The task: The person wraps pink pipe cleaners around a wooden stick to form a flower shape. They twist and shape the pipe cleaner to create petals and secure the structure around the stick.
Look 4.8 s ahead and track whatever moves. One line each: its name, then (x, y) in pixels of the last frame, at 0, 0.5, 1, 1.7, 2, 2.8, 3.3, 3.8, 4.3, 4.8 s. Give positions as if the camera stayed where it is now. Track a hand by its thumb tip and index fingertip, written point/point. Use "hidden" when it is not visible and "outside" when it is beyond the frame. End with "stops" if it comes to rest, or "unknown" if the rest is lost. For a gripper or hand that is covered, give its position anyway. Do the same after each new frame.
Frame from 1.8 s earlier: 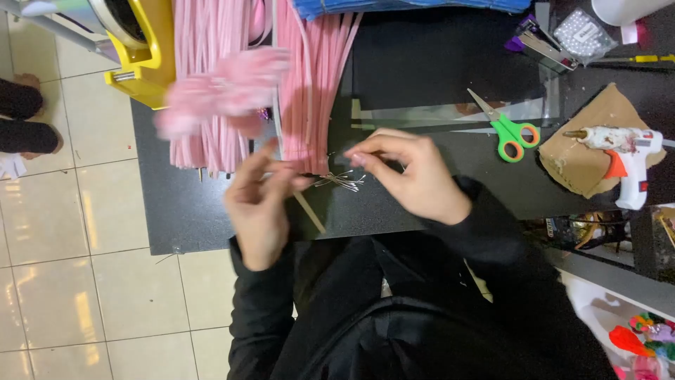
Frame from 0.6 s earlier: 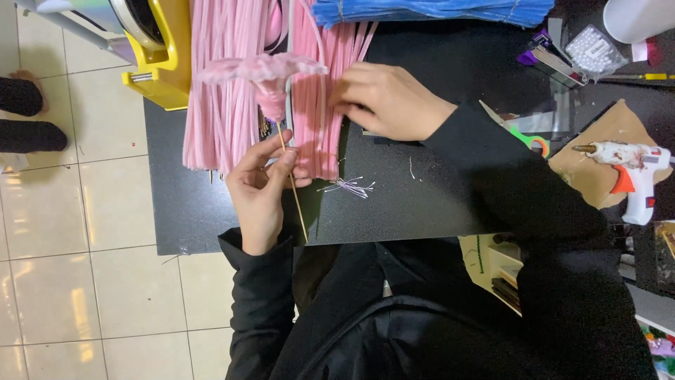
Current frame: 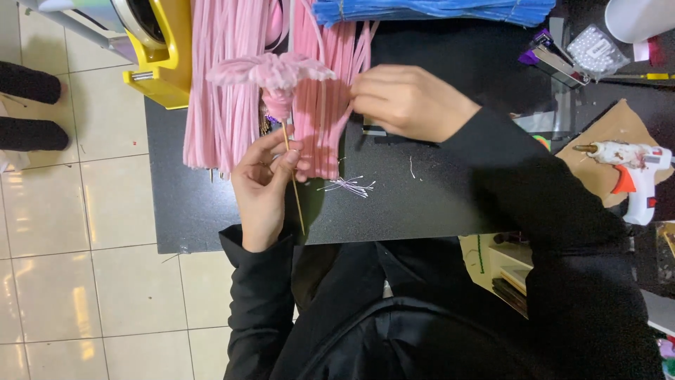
pink pipe-cleaner flower on wooden stick: (276, 99) (321, 98) (373, 113) (387, 125) (391, 126) (413, 196) (443, 238) (431, 200) (413, 149) (404, 137)
single pink pipe cleaner: (353, 90) (527, 114) (448, 174) (442, 183) (443, 184) (460, 201) (443, 151) (469, 122) (515, 199) (445, 215)
left hand: (296, 152)/(288, 130) (314, 147)/(321, 131) (353, 152)/(371, 144) (374, 155)/(384, 179) (375, 150)/(380, 181) (391, 209)/(372, 241) (414, 241)/(378, 259) (406, 207)/(370, 224) (393, 167)/(361, 197) (376, 153)/(363, 193)
right hand: (358, 105)/(359, 108) (530, 127)/(537, 85) (400, 150)/(387, 155) (394, 149)/(382, 157) (391, 151)/(382, 158) (410, 198)/(412, 200) (428, 175)/(420, 178) (419, 181)/(428, 173) (431, 193)/(440, 219) (414, 193)/(409, 192)

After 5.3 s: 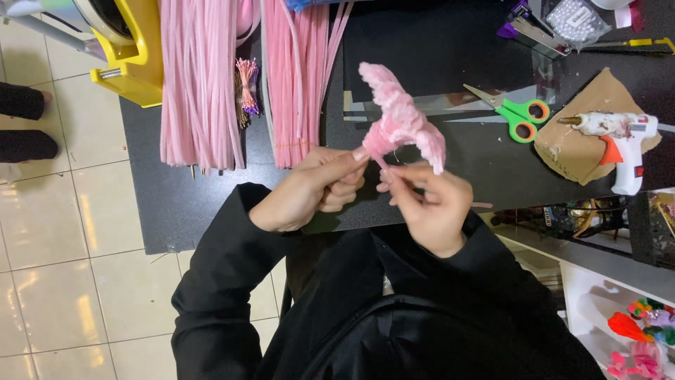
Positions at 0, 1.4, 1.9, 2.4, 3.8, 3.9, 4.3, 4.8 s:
pink pipe-cleaner flower on wooden stick: (386, 133) (405, 145) (397, 136) (416, 191) (398, 134) (399, 138) (417, 178) (442, 209)
single pink pipe cleaner: (411, 190) (501, 190) (448, 204) (427, 220) (451, 200) (436, 200) (452, 193) (418, 122)
left hand: (365, 148)/(346, 184) (379, 161)/(364, 192) (376, 156)/(360, 186) (386, 206)/(362, 235) (372, 161)/(363, 191) (375, 163)/(365, 195) (389, 198)/(372, 232) (408, 216)/(386, 245)
right hand: (385, 176)/(385, 171) (417, 183)/(426, 211) (411, 176)/(407, 192) (401, 187)/(404, 189) (429, 199)/(426, 195) (426, 189)/(421, 197) (412, 171)/(424, 176) (407, 148)/(405, 155)

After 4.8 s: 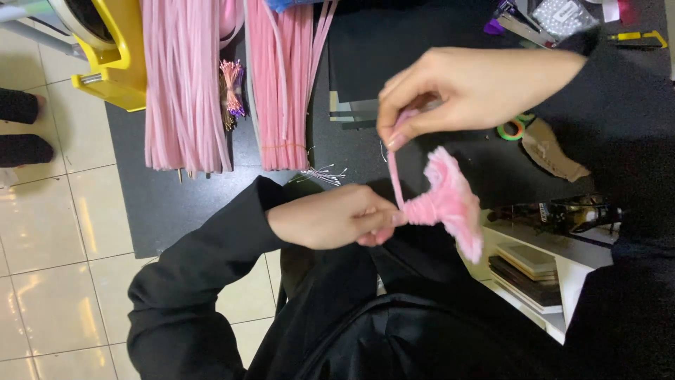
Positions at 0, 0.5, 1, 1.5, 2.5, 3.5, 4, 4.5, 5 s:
pink pipe-cleaner flower on wooden stick: (430, 208) (392, 131) (376, 128) (375, 128) (364, 128) (365, 129) (368, 126) (374, 121) (380, 124)
single pink pipe cleaner: (403, 120) (436, 182) (431, 163) (416, 187) (405, 175) (398, 176) (403, 176) (407, 172) (411, 170)
left hand: (396, 216)/(375, 245) (371, 161)/(358, 187) (354, 155)/(346, 192) (358, 153)/(356, 188) (357, 159)/(361, 152) (351, 158)/(351, 154) (336, 156)/(344, 156) (354, 165)/(348, 155) (359, 173)/(357, 168)
right hand: (392, 147)/(391, 155) (420, 165)/(422, 172) (428, 163)/(429, 167) (386, 166)/(372, 162) (365, 164)/(365, 154) (364, 166)/(363, 157) (373, 158)/(367, 156) (369, 156)/(369, 147) (379, 150)/(378, 149)

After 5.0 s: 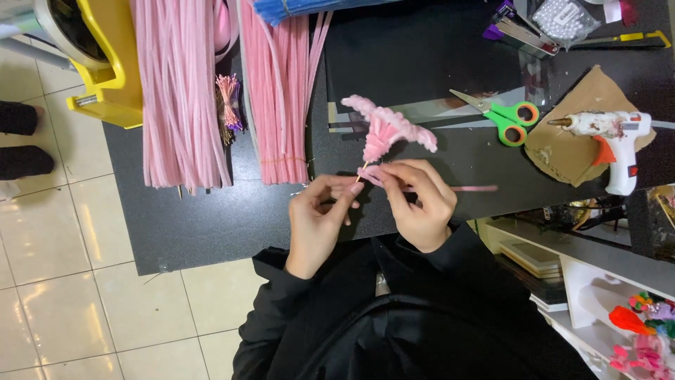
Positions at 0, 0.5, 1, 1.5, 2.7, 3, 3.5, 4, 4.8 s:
pink pipe-cleaner flower on wooden stick: (380, 138) (377, 147) (375, 155) (375, 165) (372, 147) (377, 149) (373, 142) (365, 139) (370, 150)
single pink pipe cleaner: (411, 187) (406, 197) (395, 209) (390, 212) (385, 171) (392, 205) (391, 199) (366, 199) (359, 209)
left hand: (359, 188)/(357, 183) (352, 184)/(365, 193) (352, 182)/(363, 201) (353, 192)/(356, 210) (358, 182)/(377, 195) (360, 193)/(372, 191) (356, 185)/(363, 175) (347, 184)/(353, 179) (346, 179)/(357, 188)
right hand: (379, 166)/(378, 166) (375, 179)/(372, 189) (355, 205)/(361, 200) (375, 184)/(373, 166) (378, 181)/(371, 181) (368, 178)/(365, 180) (371, 176)/(369, 181) (353, 196)/(337, 201) (365, 169)/(366, 164)

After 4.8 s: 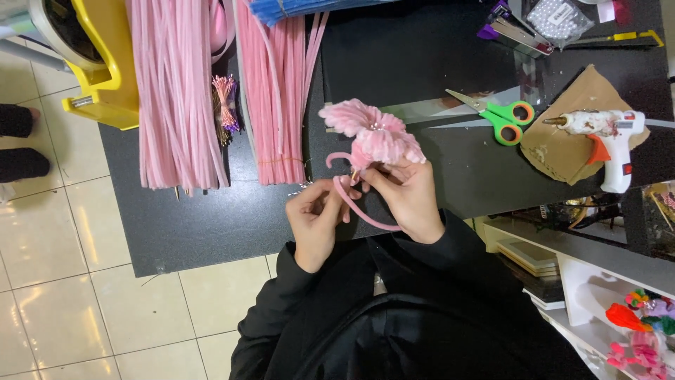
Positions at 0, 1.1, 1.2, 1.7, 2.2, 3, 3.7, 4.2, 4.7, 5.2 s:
pink pipe-cleaner flower on wooden stick: (367, 150) (374, 141) (373, 142) (369, 139) (365, 143) (378, 143) (355, 142) (353, 136) (337, 126) (367, 136)
single pink pipe cleaner: (356, 209) (362, 203) (361, 202) (351, 197) (372, 211) (371, 200) (352, 203) (348, 195) (415, 155) (396, 175)
left hand: (343, 179)/(354, 188) (349, 194)/(358, 181) (345, 191)/(359, 182) (349, 188)/(354, 180) (344, 186)/(349, 177) (361, 190)/(364, 173) (344, 186)/(348, 180) (342, 176)/(349, 162) (329, 171)/(336, 152) (354, 180)/(358, 163)
right hand: (362, 169)/(363, 164) (395, 187)/(380, 180) (391, 190)/(377, 175) (362, 184)/(343, 176) (376, 190)/(366, 195) (418, 141)/(411, 149) (378, 180)/(380, 156) (370, 200)/(345, 198) (429, 156)/(415, 156) (372, 165)/(365, 163)

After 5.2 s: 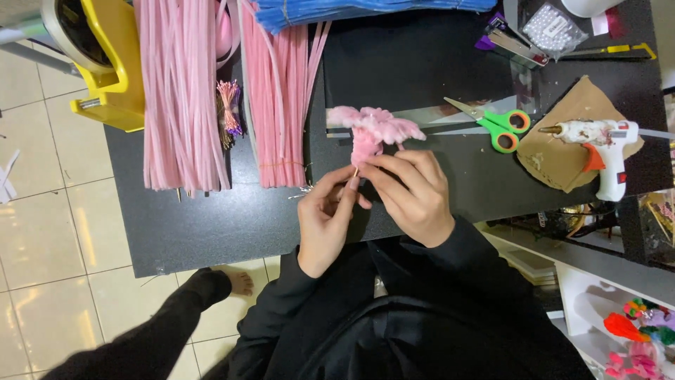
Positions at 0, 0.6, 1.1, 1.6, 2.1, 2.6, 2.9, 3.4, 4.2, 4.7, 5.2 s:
pink pipe-cleaner flower on wooden stick: (367, 141) (363, 150) (346, 146) (359, 149) (372, 154) (372, 159) (369, 158) (375, 162) (374, 169) (379, 208) (414, 232)
single pink pipe cleaner: (395, 179) (378, 188) (384, 214) (369, 238) (371, 237) (367, 239) (368, 240) (371, 235) (374, 227) (420, 214) (400, 156)
left hand: (354, 184)/(358, 168) (356, 185)/(359, 173) (342, 174)/(354, 177) (353, 177)/(360, 181) (365, 185)/(366, 186) (364, 183)/(364, 193) (361, 182)/(362, 186) (364, 188)/(364, 192) (359, 180)/(359, 200) (360, 211)/(356, 227) (393, 242)/(377, 249)
right hand: (371, 170)/(365, 168) (371, 176)/(366, 178) (391, 165)/(389, 165) (390, 167)/(392, 166) (375, 170)/(378, 178) (374, 178)/(376, 189) (376, 186)/(373, 181) (377, 187)/(377, 197) (379, 187)/(380, 195) (398, 222)/(398, 217) (390, 177)/(389, 178)

